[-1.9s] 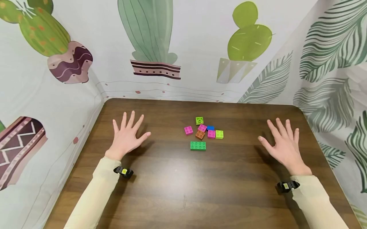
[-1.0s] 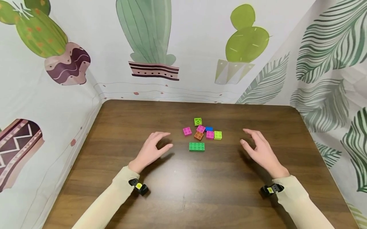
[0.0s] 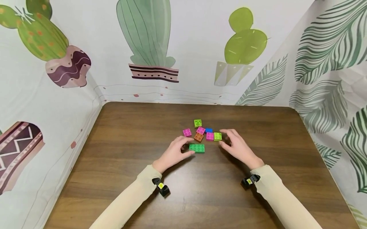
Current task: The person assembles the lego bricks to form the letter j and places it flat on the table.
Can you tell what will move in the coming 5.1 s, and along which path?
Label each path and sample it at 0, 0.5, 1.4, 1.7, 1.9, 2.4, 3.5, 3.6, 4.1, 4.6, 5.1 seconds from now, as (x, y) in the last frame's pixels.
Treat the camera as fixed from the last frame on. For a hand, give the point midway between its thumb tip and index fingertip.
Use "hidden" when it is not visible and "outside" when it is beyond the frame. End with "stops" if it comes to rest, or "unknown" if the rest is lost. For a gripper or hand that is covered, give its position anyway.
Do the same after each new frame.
lime green square brick: (218, 136) (218, 136) (218, 141) (215, 143) (213, 144) (207, 146) stops
right hand: (221, 137) (219, 137) (219, 142) (216, 144) (214, 145) (207, 147) (203, 149) stops

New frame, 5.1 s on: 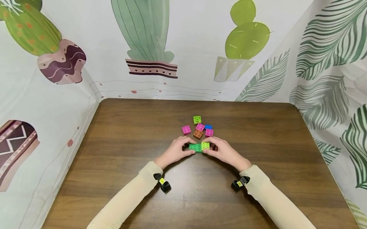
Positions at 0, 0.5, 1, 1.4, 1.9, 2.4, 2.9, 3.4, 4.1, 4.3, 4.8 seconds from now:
left hand: (196, 148) (197, 148) (196, 147) (190, 140) (187, 133) stops

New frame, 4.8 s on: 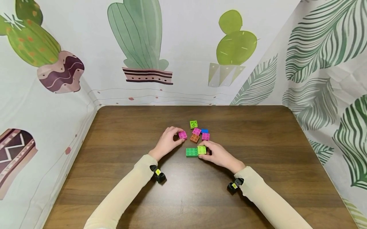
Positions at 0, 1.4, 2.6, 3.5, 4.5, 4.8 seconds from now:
pink square brick: (183, 135) (185, 142) (187, 150) stops
left hand: (184, 136) (188, 142) (189, 151) stops

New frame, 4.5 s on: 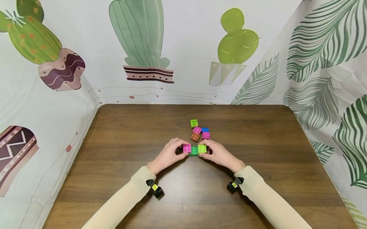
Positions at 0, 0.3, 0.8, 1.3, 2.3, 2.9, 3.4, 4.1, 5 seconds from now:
left hand: (190, 150) (190, 150) (190, 150) (189, 151) (188, 151) (188, 151) (188, 151) (190, 151) (197, 150)

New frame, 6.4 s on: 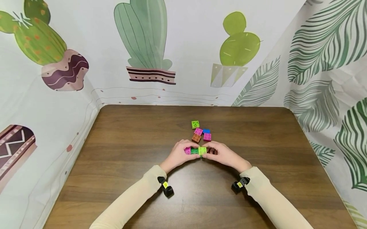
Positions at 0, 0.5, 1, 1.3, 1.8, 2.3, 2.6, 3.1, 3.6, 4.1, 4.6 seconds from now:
right hand: (204, 153) (210, 142) (209, 138) (209, 138) (208, 138) (209, 139) (210, 140) stops

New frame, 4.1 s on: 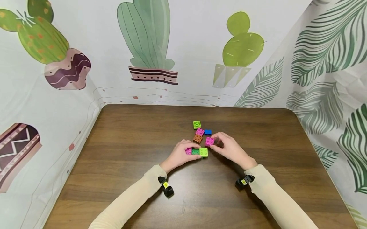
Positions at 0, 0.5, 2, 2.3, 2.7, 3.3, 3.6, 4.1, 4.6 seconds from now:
pink square brick: (210, 141) (209, 141) (205, 148) stops
right hand: (212, 143) (211, 143) (207, 151) (206, 151) (206, 151) (206, 151) (204, 151) stops

